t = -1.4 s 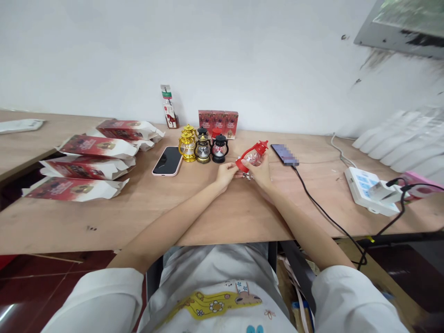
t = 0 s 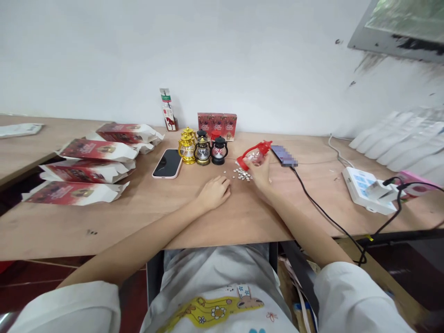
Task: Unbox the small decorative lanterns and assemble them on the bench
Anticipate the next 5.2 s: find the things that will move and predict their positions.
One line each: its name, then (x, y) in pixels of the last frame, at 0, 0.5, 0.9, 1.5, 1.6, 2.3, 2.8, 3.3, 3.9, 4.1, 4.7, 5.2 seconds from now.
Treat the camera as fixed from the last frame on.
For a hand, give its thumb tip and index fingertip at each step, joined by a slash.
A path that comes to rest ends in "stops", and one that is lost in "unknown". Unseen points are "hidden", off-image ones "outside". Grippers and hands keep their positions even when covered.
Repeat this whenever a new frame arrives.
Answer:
red mini lantern: (253, 156) (187, 165) (183, 163) stops
left hand: (230, 189)/(230, 188) (227, 194)/(228, 193) (222, 188)/(220, 182) (215, 179)/(217, 176) (215, 179)/(218, 176) (214, 179)/(218, 176) (219, 179)/(223, 172) (232, 181)/(233, 169) (238, 174)/(236, 164) (238, 177)/(236, 167) stops
right hand: (243, 158)/(255, 150) (184, 179)/(190, 159) (221, 164)/(220, 159) (255, 178)/(254, 179) (258, 179)/(256, 178) (260, 177)/(259, 174) (234, 181)/(240, 168) (232, 177)/(231, 170) (237, 171)/(235, 170) (238, 174)/(236, 174) (236, 148)/(234, 146) (232, 132)/(233, 115)

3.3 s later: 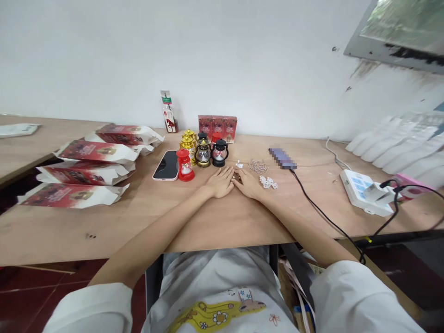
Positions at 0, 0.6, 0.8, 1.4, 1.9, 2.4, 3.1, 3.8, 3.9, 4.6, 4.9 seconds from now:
red cardboard lantern box: (230, 130) (230, 130) (230, 130) (230, 130) (231, 128) (244, 132) (230, 180) stops
left hand: (233, 183)/(233, 171) (239, 176)/(237, 166) (239, 179)/(237, 169) (238, 180)/(236, 169) (237, 181)/(235, 169) (235, 187)/(235, 174) (236, 193)/(227, 171) (236, 193)/(228, 171) (235, 193)/(228, 171) (229, 188)/(228, 166) (230, 189)/(229, 168)
right hand: (233, 179)/(232, 172) (238, 173)/(236, 171) (239, 175)/(237, 176) (236, 150)/(235, 148) (233, 134)/(233, 118) (239, 131)/(252, 122) (237, 175)/(239, 164) (241, 165)/(239, 162) (245, 163)/(240, 162) (228, 185)/(231, 168) (227, 190)/(236, 166)

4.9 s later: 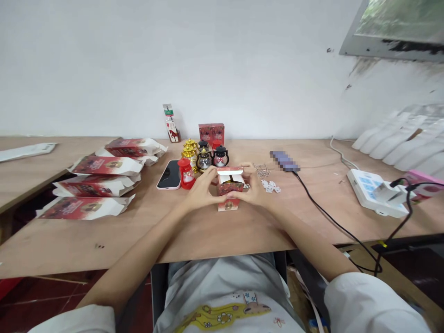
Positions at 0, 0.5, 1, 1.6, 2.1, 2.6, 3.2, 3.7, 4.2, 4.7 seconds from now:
red cardboard lantern box: (230, 189) (230, 188) (227, 182) (220, 184) (218, 186) (220, 187) (227, 173) (245, 161) (247, 162) (242, 166)
black and gold mini lantern: hidden (221, 174) (221, 174) (221, 174) (212, 175) (210, 177) (172, 159) (206, 175) (207, 170) (207, 170)
left hand: (231, 195)/(229, 175) (229, 197)/(227, 174) (227, 187)/(213, 171) (212, 170)/(217, 162) (213, 178)/(210, 170) (213, 180)/(211, 172) (163, 152)/(152, 146) (211, 171)/(202, 166) (225, 186)/(224, 169) (231, 190)/(224, 182)
right hand: (228, 197)/(235, 173) (227, 197)/(240, 170) (231, 184)/(241, 171) (228, 189)/(228, 167) (222, 203)/(223, 172) (222, 204)/(223, 175) (227, 192)/(240, 160) (237, 176)/(246, 159) (248, 169)/(244, 168) (236, 184)/(238, 174)

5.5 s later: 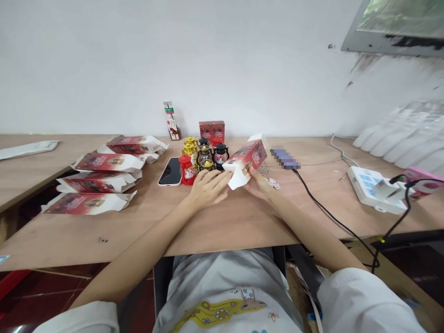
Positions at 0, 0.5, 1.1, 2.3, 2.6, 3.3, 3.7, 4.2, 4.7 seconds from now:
red cardboard lantern box: (246, 161) (245, 159) (253, 160) (30, 203) (53, 201) (63, 212) (70, 219) stops
black and gold mini lantern: (207, 166) (207, 166) (207, 166) (207, 166) (207, 166) (207, 166) (207, 166) (207, 166) (218, 174)
left hand: (226, 188)/(233, 176) (226, 187)/(235, 185) (224, 186)/(237, 179) (29, 220)/(38, 211) (47, 213)/(51, 201) unknown
right hand: (248, 166)/(240, 164) (253, 160)/(237, 163) (266, 156)/(243, 163) (240, 176)/(233, 183) (238, 180)/(231, 186) (233, 185)/(228, 190) (229, 187)/(227, 189) (227, 188)/(229, 184) (225, 192)/(230, 175)

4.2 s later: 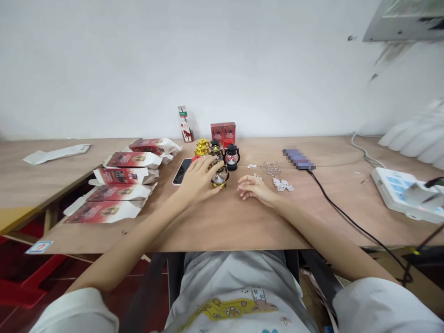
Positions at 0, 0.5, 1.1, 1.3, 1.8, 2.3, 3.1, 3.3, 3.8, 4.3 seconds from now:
black and gold mini lantern: (219, 174) (229, 175) (237, 182) (237, 180) (239, 175) (235, 175) (233, 187) stops
left hand: (218, 186)/(222, 166) (232, 182)/(234, 163) (240, 192)/(243, 173) (238, 187)/(234, 172) (236, 184)/(232, 183) (218, 165)/(214, 169) (227, 170)/(214, 181) unknown
right hand: (237, 188)/(240, 184) (236, 192)/(240, 176) (234, 196)/(234, 184) (234, 192)/(240, 185) (234, 186)/(244, 181) (237, 184)/(241, 179) (243, 176)/(242, 182) stops

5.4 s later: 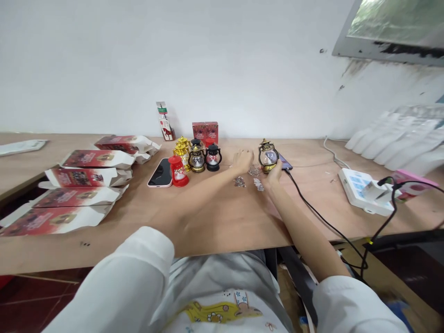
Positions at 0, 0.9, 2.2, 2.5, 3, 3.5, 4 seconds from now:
black and gold mini lantern: (268, 156) (262, 154) (254, 159) (268, 158) (257, 161) (255, 160) (253, 160)
left hand: (251, 158)/(254, 161) (246, 169)/(247, 171) (238, 168)/(240, 168) (235, 165)/(235, 167) (240, 163)/(241, 160) (247, 167)/(246, 166) (244, 168)/(244, 168)
right hand: (283, 157)/(270, 157) (266, 153)/(256, 159) unknown

